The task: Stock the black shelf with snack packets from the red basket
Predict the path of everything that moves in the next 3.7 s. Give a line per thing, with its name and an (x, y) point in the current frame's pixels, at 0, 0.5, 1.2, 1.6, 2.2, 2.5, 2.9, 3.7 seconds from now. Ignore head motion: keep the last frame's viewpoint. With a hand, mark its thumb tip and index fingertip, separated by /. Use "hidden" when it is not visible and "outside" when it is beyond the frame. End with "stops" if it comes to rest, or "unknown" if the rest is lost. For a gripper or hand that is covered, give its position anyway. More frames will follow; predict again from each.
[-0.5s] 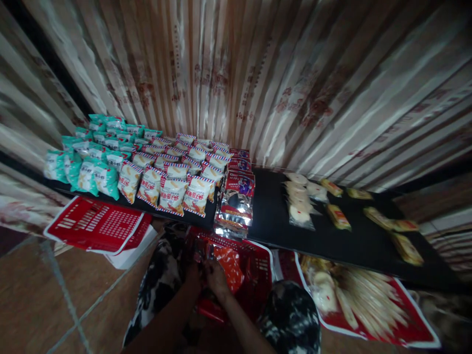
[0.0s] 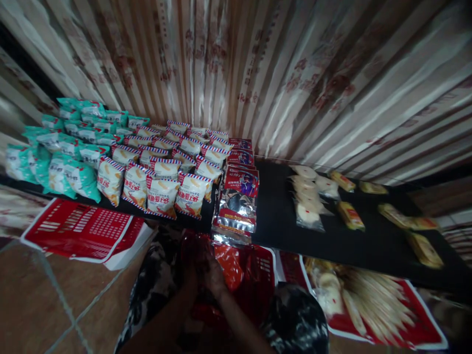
red and silver snack packet: (201, 258) (204, 270) (213, 292) (266, 329) (332, 293) (319, 224) (283, 178) (247, 157)
right hand: (205, 268)/(199, 254) (205, 276)/(197, 274) (231, 299)/(227, 299) outside/(275, 339) (349, 345)/(329, 307) (342, 253)/(324, 238) (300, 181)/(294, 181) (255, 156)/(260, 146)

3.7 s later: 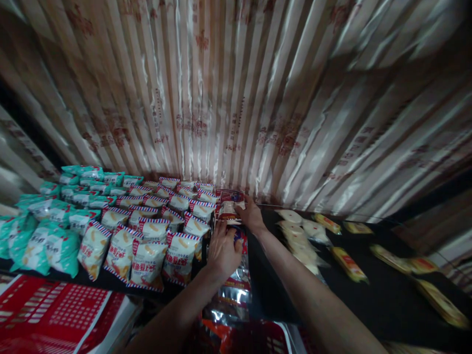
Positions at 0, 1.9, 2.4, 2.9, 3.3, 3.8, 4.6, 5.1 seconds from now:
red and silver snack packet: hidden outside outside outside outside outside (297, 286) (241, 214)
left hand: (238, 241)/(237, 231) outside unknown
right hand: (238, 206)/(241, 197) outside outside unknown

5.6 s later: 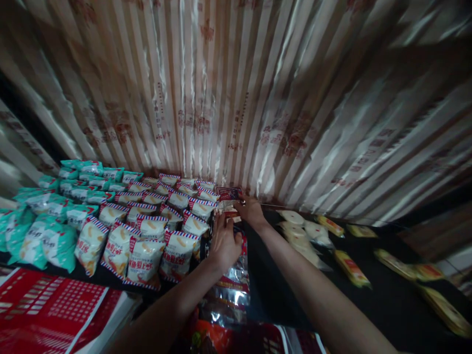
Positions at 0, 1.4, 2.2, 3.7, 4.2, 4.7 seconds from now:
left hand: (236, 234)/(234, 221) (255, 249)/(250, 234) (234, 254)/(241, 244) unknown
right hand: (236, 204)/(236, 200) (247, 212)/(243, 207) (234, 206)/(235, 204) outside unknown

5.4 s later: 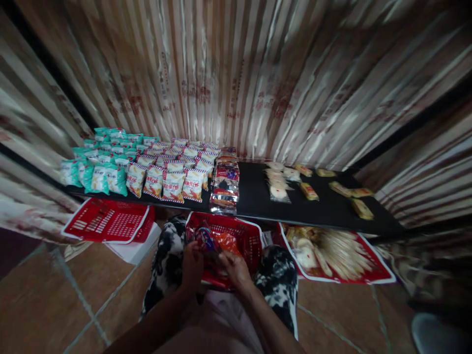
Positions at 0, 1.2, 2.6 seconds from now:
red and silver snack packet: (209, 247) (242, 205) (229, 162)
left hand: (199, 252)/(201, 244) (234, 202)/(224, 188) (230, 171)/(227, 165)
right hand: (220, 254)/(216, 257) (253, 194)/(249, 191) (237, 157)/(237, 156)

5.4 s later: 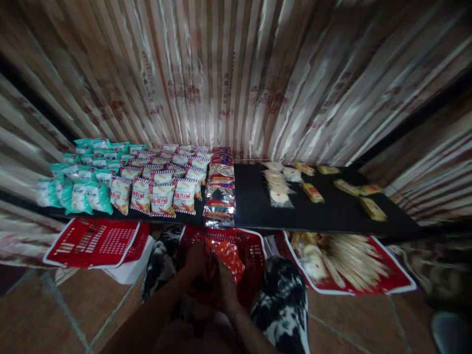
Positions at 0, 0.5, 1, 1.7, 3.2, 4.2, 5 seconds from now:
red and silver snack packet: (209, 264) (212, 278) (226, 265) (246, 220) (222, 184) (223, 170) (216, 173)
left hand: (204, 251)/(207, 250) (206, 255)/(206, 258) (210, 263)/(213, 262) (232, 229)/(231, 225) (215, 200)/(216, 191) (235, 179)/(230, 169) (235, 180)/(230, 171)

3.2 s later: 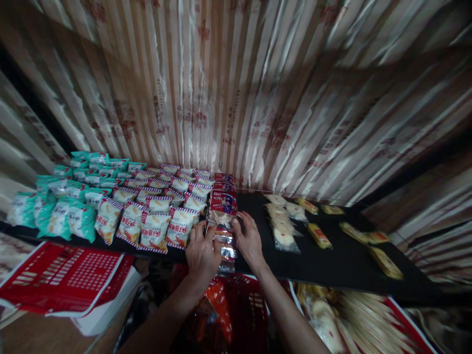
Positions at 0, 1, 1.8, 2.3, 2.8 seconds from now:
red and silver snack packet: (222, 216) (222, 200) (217, 204) stops
left hand: (214, 239)/(216, 227) (236, 213)/(231, 199) stops

